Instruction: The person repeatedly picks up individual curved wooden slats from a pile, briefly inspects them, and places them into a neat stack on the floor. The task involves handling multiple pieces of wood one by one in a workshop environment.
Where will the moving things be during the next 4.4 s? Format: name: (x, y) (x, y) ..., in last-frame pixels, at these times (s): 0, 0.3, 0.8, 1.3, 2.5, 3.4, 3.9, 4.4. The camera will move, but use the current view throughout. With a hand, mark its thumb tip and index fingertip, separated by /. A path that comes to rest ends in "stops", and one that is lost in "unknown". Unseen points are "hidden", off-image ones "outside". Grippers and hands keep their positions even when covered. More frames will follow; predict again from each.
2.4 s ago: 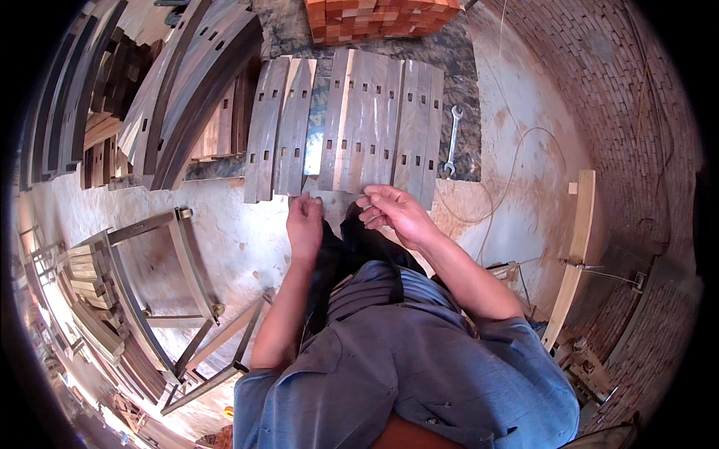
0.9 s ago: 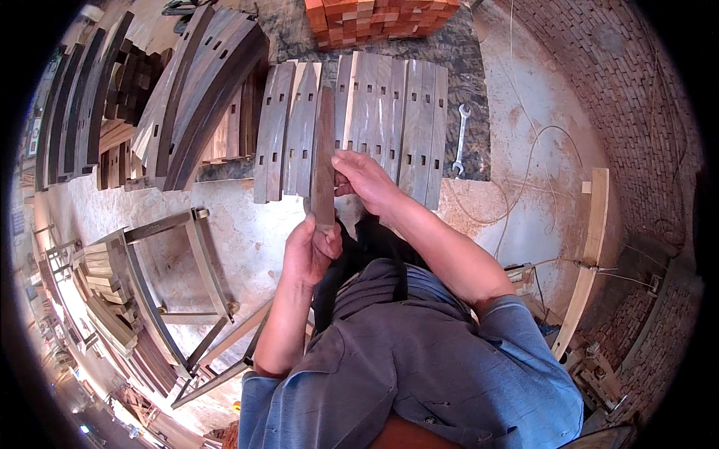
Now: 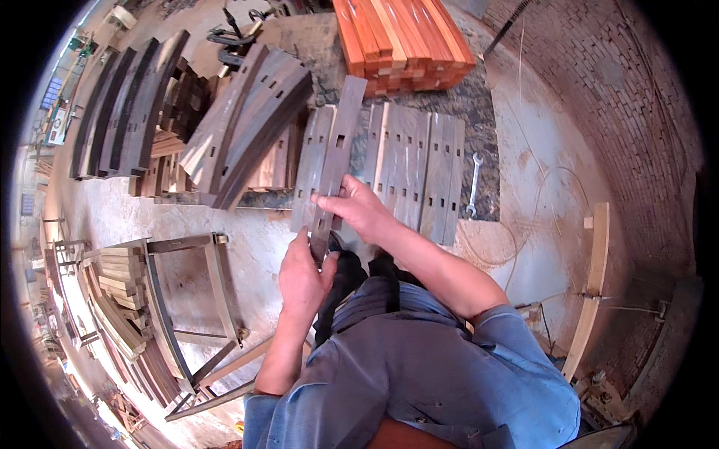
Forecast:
dark curved slotted wooden slat: (337, 157) (276, 133) (138, 92) hidden hidden hidden hidden hidden
curved slat with pale edge: (383, 157) (383, 157) (383, 157) (383, 157) (370, 171) (359, 161) (141, 85) (139, 94)
left hand: (332, 255)/(308, 234) (269, 220)/(244, 202) (132, 136)/(122, 135) (154, 135)/(148, 119) (359, 235)/(355, 234) (359, 210)/(345, 210) (136, 150)/(124, 147) (127, 141)/(114, 130)
right hand: (319, 198)/(320, 189) (309, 192)/(303, 176) (386, 183)/(380, 180) (441, 170)/(451, 159) (413, 171)/(430, 151) stops

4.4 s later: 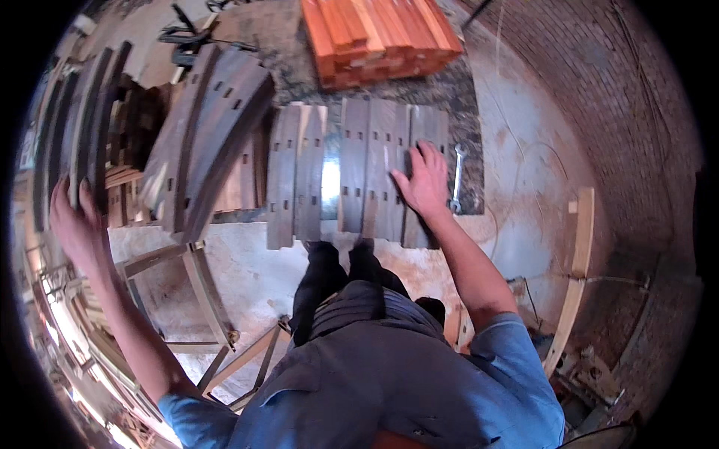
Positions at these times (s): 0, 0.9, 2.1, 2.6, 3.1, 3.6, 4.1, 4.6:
brown curved slotted wooden slat: (374, 166) (339, 177) (141, 106) (90, 114) hidden hidden hidden hidden
left hand: (78, 184)/(64, 174) (342, 238)/(329, 239) (152, 206)/(146, 198) (93, 175)/(76, 175) (94, 184)/(61, 206) (260, 208)/(235, 178) (362, 232)/(355, 226) (359, 246)/(340, 233)

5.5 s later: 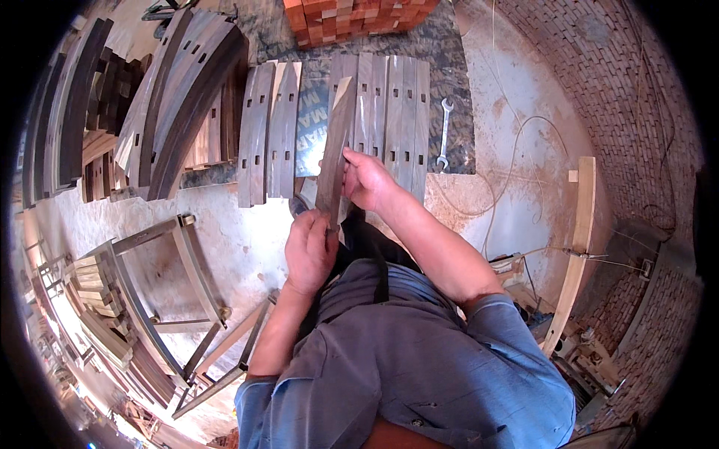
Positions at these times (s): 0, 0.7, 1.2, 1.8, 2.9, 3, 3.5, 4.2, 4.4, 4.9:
curved slat with pale tip: (335, 148) (305, 132) (290, 130) stops
gray-brown curved slotted slat: (365, 112) (365, 112) (365, 112) (365, 112) (325, 135) (324, 137) (329, 154) (324, 147) (321, 146) (324, 141)
left hand: (329, 232)/(326, 214) (302, 209)/(303, 201) (303, 201)/(305, 197) (292, 193)/(299, 193) (328, 203)/(314, 198) (326, 206)/(310, 200) (330, 230)/(325, 208) (317, 229)/(300, 214) (309, 230)/(296, 216) (311, 232)/(312, 227)
right hand: (347, 149)/(325, 157) (306, 151)/(313, 145) (298, 153)/(309, 147) (299, 150)/(316, 140) (443, 176)/(437, 170) (441, 175)/(435, 169) (345, 158)/(329, 165) (330, 143)/(316, 150) (330, 142)/(318, 147) (320, 148)/(317, 153)

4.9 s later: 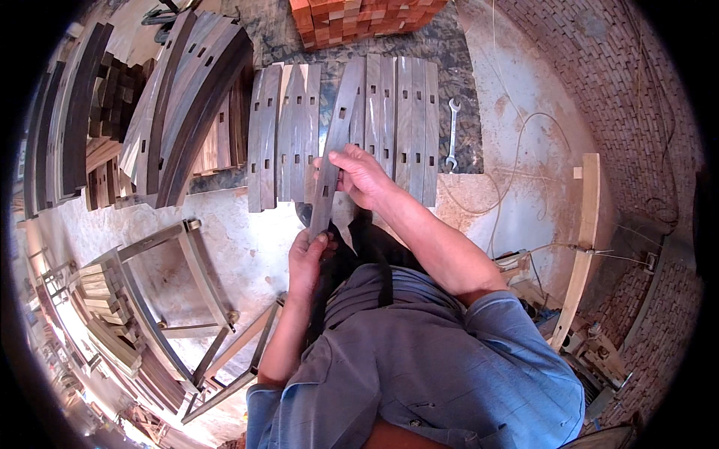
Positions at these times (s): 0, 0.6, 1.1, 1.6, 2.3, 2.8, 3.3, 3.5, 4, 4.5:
gray-brown curved slotted slat: (336, 144) (330, 152) (291, 137) (42, 115) (47, 114) hidden hidden hidden hidden hidden
brown curved slotted wooden slat: hidden hidden hidden hidden hidden (375, 121) (366, 123) (366, 122) (362, 147) (351, 156)
left hand: (323, 236)/(324, 230) (327, 239)/(321, 228) (304, 223)/(297, 209) (54, 192)/(48, 186) (55, 156)/(50, 163) (189, 158)/(185, 124) (364, 192)/(353, 183) (363, 191)/(352, 185) (358, 223)/(343, 205) (356, 244)/(343, 222)
right hand: (332, 151)/(328, 156) (327, 160)/(320, 160) (308, 174)/(304, 161) (401, 145)/(394, 138) (436, 148)/(429, 149) (442, 167)/(433, 165) (443, 193)/(435, 190) (441, 189)/(432, 185) (380, 165)/(368, 166) (356, 152)/(339, 157)

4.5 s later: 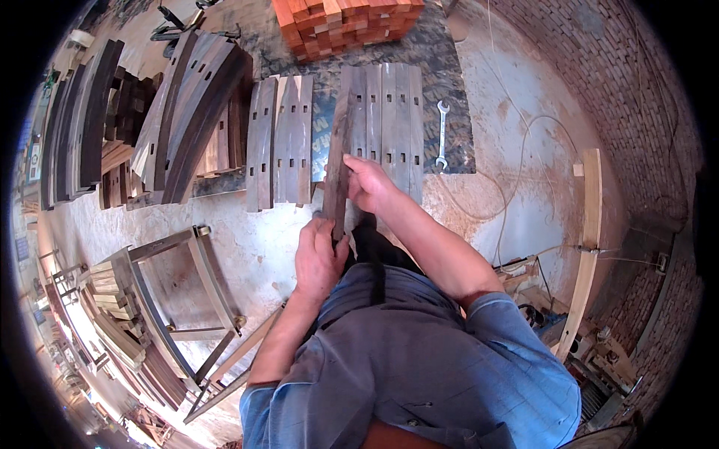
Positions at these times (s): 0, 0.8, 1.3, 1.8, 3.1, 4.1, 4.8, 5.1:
brown curved slotted wooden slat: (338, 157) (287, 140) (295, 137) stops
dark curved slotted wooden slat: hidden (360, 127) (360, 127) (360, 127) (297, 150) (66, 121) hidden hidden
left hand: (344, 240)/(330, 219) (287, 210)/(294, 210) (302, 221)/(307, 217) (344, 187)/(340, 186) (286, 242)/(279, 220) (67, 155)/(62, 160) (228, 153)/(221, 135) (386, 211)/(370, 183)
right hand: (346, 155)/(331, 160) (286, 145)/(300, 141) (303, 160)/(306, 153) (421, 184)/(414, 181) (297, 151)/(293, 153) (389, 151)/(388, 143) (429, 157)/(428, 150) (443, 175)/(440, 169)

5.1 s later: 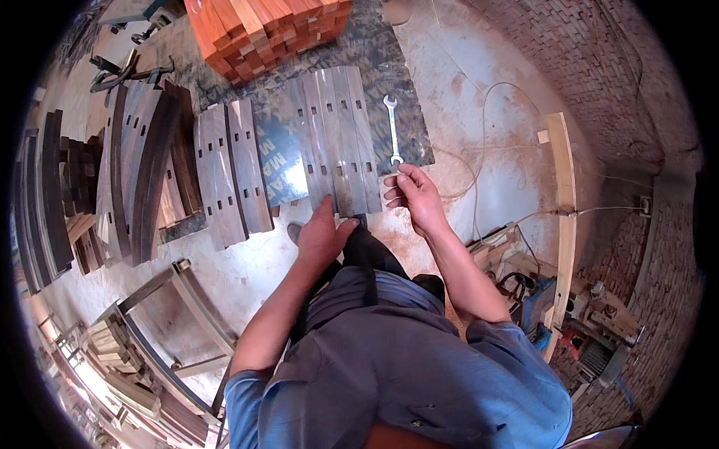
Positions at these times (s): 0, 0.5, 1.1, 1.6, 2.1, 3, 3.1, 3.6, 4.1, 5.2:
gray curved slotted wooden slat: (330, 139) (335, 137) (328, 163) (297, 166) (133, 191) (31, 193) hidden hidden hidden hidden
olive-brown curved slotted slat: (347, 138) (347, 138) (347, 138) (347, 138) (347, 138) (347, 138) (347, 138) (347, 138) (347, 143) (278, 155)
left hand: (348, 222)/(327, 196) (336, 211)/(334, 206) (320, 235)/(333, 237) (322, 256)/(312, 245) (184, 259)/(161, 250) (43, 241)/(42, 241) (39, 249)/(35, 243) (352, 223)/(342, 206) (342, 207)/(341, 201) (296, 218)/(299, 218)
right hand: (399, 176)/(396, 168) (390, 186)/(384, 180) (323, 151)/(319, 155) (297, 163)/(291, 167) (257, 174)/(251, 162) (406, 159)/(400, 157) (409, 165)/(406, 159) (383, 196)/(382, 190) (371, 196)/(372, 186) (378, 164)/(375, 159)

